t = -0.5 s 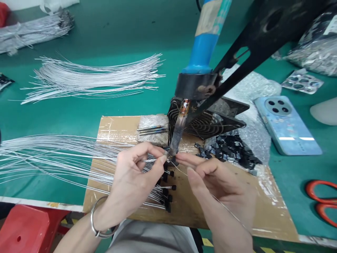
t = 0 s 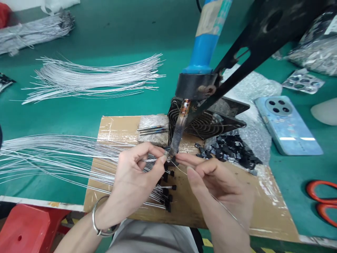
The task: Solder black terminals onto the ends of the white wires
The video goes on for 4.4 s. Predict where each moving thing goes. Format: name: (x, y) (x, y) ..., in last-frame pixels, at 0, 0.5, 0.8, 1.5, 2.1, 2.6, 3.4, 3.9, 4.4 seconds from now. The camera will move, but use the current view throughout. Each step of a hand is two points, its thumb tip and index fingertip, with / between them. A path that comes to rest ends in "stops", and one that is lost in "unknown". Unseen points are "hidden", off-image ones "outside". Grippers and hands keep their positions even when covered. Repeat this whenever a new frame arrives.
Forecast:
thin silver solder wire: (213, 197) (212, 197) (213, 197) (215, 200) (214, 202) (210, 201) stops
right hand: (188, 165)/(193, 183) (187, 165)/(193, 185) (187, 167)/(193, 184) (186, 167)/(192, 184) (184, 168)/(190, 185) (182, 170)/(189, 185) (182, 171)/(187, 183) (181, 171)/(185, 183) (181, 171)/(184, 181)

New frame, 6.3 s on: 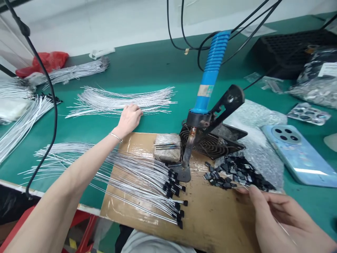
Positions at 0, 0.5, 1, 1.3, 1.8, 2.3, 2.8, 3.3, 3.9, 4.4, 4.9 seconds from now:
thin silver solder wire: (279, 225) (255, 226) (228, 227) (211, 228) (211, 222) (212, 218) (214, 214) (214, 212) (216, 209) stops
pair of white wires: hidden (127, 111) (111, 136) (120, 159) (121, 169) (123, 180) (127, 177) stops
left hand: (143, 115)/(143, 113) (141, 109)/(143, 108) (145, 167)/(140, 171) (159, 187)/(153, 192) (165, 198)/(164, 198) (176, 195)/(174, 203) (175, 190)/(177, 197) (177, 187)/(177, 196) (178, 191)/(176, 202) (178, 193)/(176, 204) (177, 190)/(176, 202)

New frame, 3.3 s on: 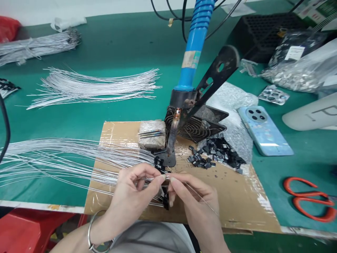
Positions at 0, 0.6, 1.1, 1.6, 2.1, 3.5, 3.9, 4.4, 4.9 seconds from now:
thin silver solder wire: (196, 194) (197, 190) (199, 189) (197, 190) (199, 189) (199, 190) (195, 192) (241, 195) (253, 200)
left hand: (162, 175)/(162, 183) (163, 179)/(161, 190) (162, 181)/(161, 192) (162, 177)/(161, 189) (161, 174)/(159, 183) (161, 176)/(162, 184) (162, 174)/(161, 183) (160, 171)/(162, 173) (160, 171)/(161, 175)
right hand: (172, 179)/(167, 175) (174, 181)/(171, 185) (175, 180)/(172, 189) (174, 179)/(170, 185) (178, 176)/(168, 177) (173, 179)/(169, 182) (172, 178)/(167, 178) (215, 167)/(215, 162) (213, 170)/(216, 169)

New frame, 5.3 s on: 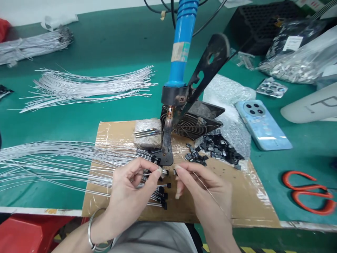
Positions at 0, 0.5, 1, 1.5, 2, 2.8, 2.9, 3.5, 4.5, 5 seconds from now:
thin silver solder wire: (207, 190) (203, 192) (195, 188) (187, 178) (202, 197) (203, 189) (203, 189) (203, 189) (200, 191) (200, 191)
pair of white wires: (104, 171) (105, 171) (106, 171) (106, 168) (105, 165) (104, 161) stops
small black terminal: (175, 171) (168, 172) (169, 172) (168, 168) (167, 162) (167, 158) stops
left hand: (158, 171)/(159, 176) (161, 173)/(161, 181) (161, 173)/(162, 180) (161, 168)/(161, 175) (159, 163)/(159, 168) (159, 157)/(159, 161) stops
right hand: (176, 167)/(175, 168) (170, 168)/(168, 171) (175, 168)/(168, 168) (192, 174)/(190, 186) (179, 171)/(184, 185) (179, 162)/(184, 177) stops

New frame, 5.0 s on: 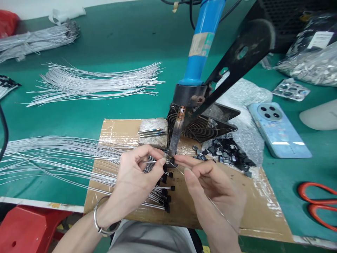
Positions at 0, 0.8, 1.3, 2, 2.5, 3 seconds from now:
thin silver solder wire: (209, 199) (207, 199) (205, 198) (204, 198) (202, 199) (202, 200)
right hand: (186, 168)/(189, 183) (184, 168)/(187, 182) (182, 169)/(187, 182) (182, 169)/(186, 181) (180, 171)/(186, 182) (179, 172)/(184, 182)

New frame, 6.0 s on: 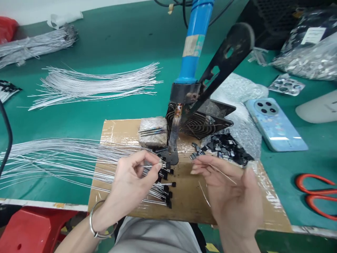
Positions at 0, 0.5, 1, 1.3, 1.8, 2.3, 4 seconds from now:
thin silver solder wire: (222, 174) (215, 188) (211, 180) (219, 177) hidden hidden (209, 194)
small black terminal: (168, 166) (166, 173) (166, 175) (167, 175) (164, 174) hidden hidden
small cluster of black terminals: (198, 151) (199, 149) (197, 153) (198, 158) (201, 160) stops
left hand: (158, 165)/(159, 170) (155, 172)/(156, 177) (156, 175)/(158, 181) (156, 174)/(158, 180) (153, 174)/(157, 178) (121, 106)/(123, 103) (106, 162)/(103, 166)
right hand: (245, 166)/(203, 162) (200, 166)/(191, 161) (198, 166)/(192, 161) (212, 173)/(199, 170) (253, 174)/(223, 173) unknown

